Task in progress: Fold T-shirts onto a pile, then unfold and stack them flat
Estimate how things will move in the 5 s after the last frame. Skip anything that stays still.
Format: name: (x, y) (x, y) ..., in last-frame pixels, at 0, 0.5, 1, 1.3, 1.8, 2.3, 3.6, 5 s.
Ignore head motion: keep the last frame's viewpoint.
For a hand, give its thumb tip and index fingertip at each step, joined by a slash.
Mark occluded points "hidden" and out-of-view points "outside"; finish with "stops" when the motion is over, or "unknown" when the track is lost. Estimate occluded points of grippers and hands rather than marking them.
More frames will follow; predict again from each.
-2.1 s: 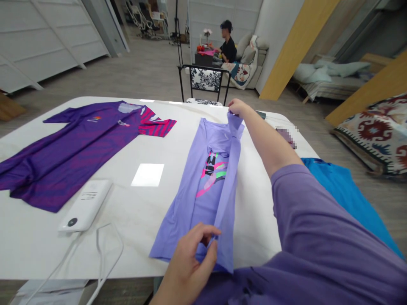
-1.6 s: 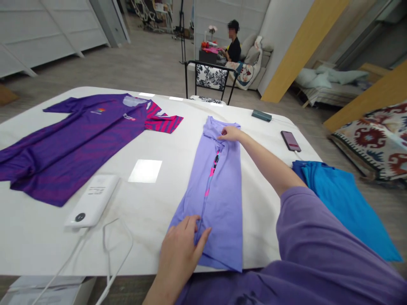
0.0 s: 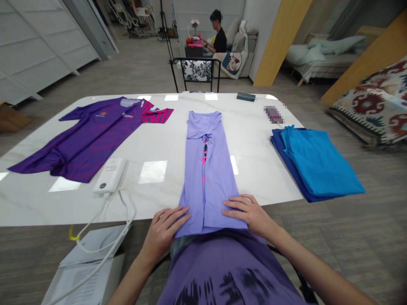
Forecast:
lavender T-shirt: (207, 169) (213, 175) (210, 159) (211, 161) (222, 120) outside hidden (322, 158)
purple jersey with pink striped sleeve: (92, 136) (92, 136) (92, 136) (92, 136) (92, 136) (92, 136) (92, 136) (185, 139)
left hand: (176, 224)/(193, 215) (186, 191)/(191, 189) (191, 132)/(183, 134) (196, 139)/(189, 138) (197, 102)/(194, 95) outside (167, 143)/(155, 136) (240, 164)/(229, 155)
right hand: (236, 217)/(221, 213) (258, 183)/(247, 184) (219, 133)/(226, 132) (218, 137)/(223, 134) (251, 94)/(250, 96) outside unknown

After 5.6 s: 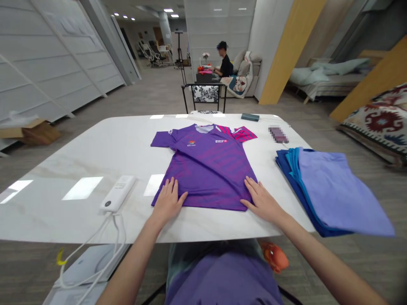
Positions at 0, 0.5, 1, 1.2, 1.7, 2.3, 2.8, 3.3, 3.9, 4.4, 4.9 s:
purple jersey with pink striped sleeve: (207, 165) (204, 180) (202, 182) (205, 185) (205, 190) (207, 180) (205, 183) (206, 182) (210, 191) (199, 194) (195, 183)
left hand: (185, 193)/(179, 180) (180, 220)/(170, 202) (177, 212)/(169, 195) (174, 164)/(170, 155) (169, 143)/(159, 142) (187, 173)/(180, 160) (182, 221)/(177, 199) (184, 223)/(176, 199) (153, 239)/(150, 229) (149, 238)/(148, 238) (152, 232)/(150, 235)
right hand: (242, 202)/(242, 180) (257, 214)/(264, 205) (268, 215)/(268, 202) (252, 166)/(251, 158) (242, 134)/(250, 134) (231, 161)/(240, 148) (243, 200)/(248, 182) (251, 151)/(259, 152) (177, 164)/(185, 162) (147, 150)/(156, 146) (158, 120)/(162, 127)

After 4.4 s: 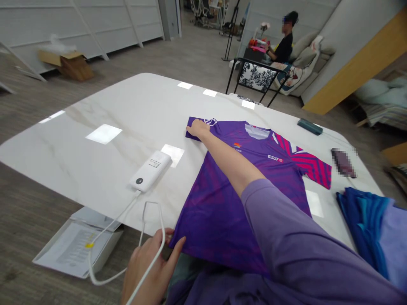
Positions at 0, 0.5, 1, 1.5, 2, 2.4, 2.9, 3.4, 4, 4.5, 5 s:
purple jersey with pink striped sleeve: (232, 199) (243, 194) (266, 204) (264, 203) (265, 206) (252, 193) (253, 190) (245, 191) (247, 192) (242, 191) (240, 188)
left hand: (180, 240)/(176, 235) (194, 247)/(192, 251) (248, 260)/(252, 254) (233, 249)/(245, 227) (235, 255)/(250, 231) (233, 240)/(245, 214) (218, 236)/(234, 215) (314, 297)/(317, 271) (314, 299)/(314, 295) (260, 268)/(270, 262) (239, 248)/(246, 231)
right hand: (187, 127)/(195, 125) (218, 97)/(217, 106) (287, 147)/(288, 147) (273, 145)/(273, 145) (249, 144)/(246, 135) (233, 136)/(237, 126) (279, 135)/(283, 130) (311, 158)/(316, 158) (325, 155)/(322, 146) (257, 112)/(261, 109) (256, 143)/(259, 136)

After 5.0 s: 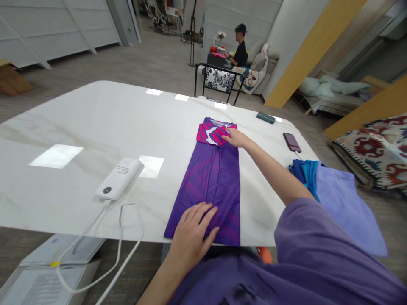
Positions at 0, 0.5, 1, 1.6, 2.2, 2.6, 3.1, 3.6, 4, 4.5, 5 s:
purple jersey with pink striped sleeve: (213, 178) (215, 180) (214, 181) (214, 178) (219, 178) (219, 185) (234, 226) (229, 177) (220, 177) (252, 156) outside
left hand: (213, 225)/(217, 210) (208, 224)/(207, 201) (208, 224)/(208, 202) (207, 223)/(207, 199) (209, 231)/(204, 201) (181, 247)/(198, 228) outside (210, 146)/(207, 151) (207, 154)/(198, 152) (244, 138)/(224, 121) outside
right hand: (221, 137)/(224, 130) (230, 163)/(232, 149) (223, 133)/(228, 129) (227, 134)/(233, 129) (224, 182)/(220, 164) (244, 249)/(229, 230) outside/(270, 294) (253, 151)/(250, 155) (236, 156)/(240, 156) (281, 142)/(279, 138) outside

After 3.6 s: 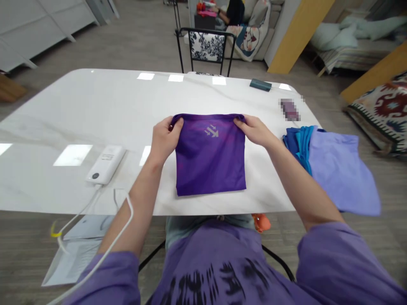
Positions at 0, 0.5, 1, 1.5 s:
purple jersey with pink striped sleeve: (210, 152) (209, 155) (226, 126) outside
left hand: (182, 122)/(183, 128) (192, 133)/(183, 132) (210, 105)/(189, 90) outside
right hand: (232, 121)/(233, 127) (224, 132)/(229, 131) (257, 104)/(259, 102) outside

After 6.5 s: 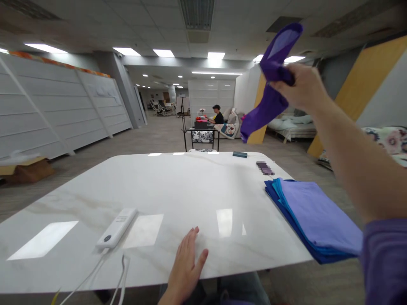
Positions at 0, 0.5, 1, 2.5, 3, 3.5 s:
purple jersey with pink striped sleeve: (272, 85) (216, 220) (215, 222) hidden (215, 177) (223, 234)
left hand: (204, 252)/(200, 229) (196, 241)/(189, 227) (196, 241)/(199, 239) unknown
right hand: (284, 77)/(281, 83) (245, 301)/(235, 283) (237, 239)/(239, 237) unknown

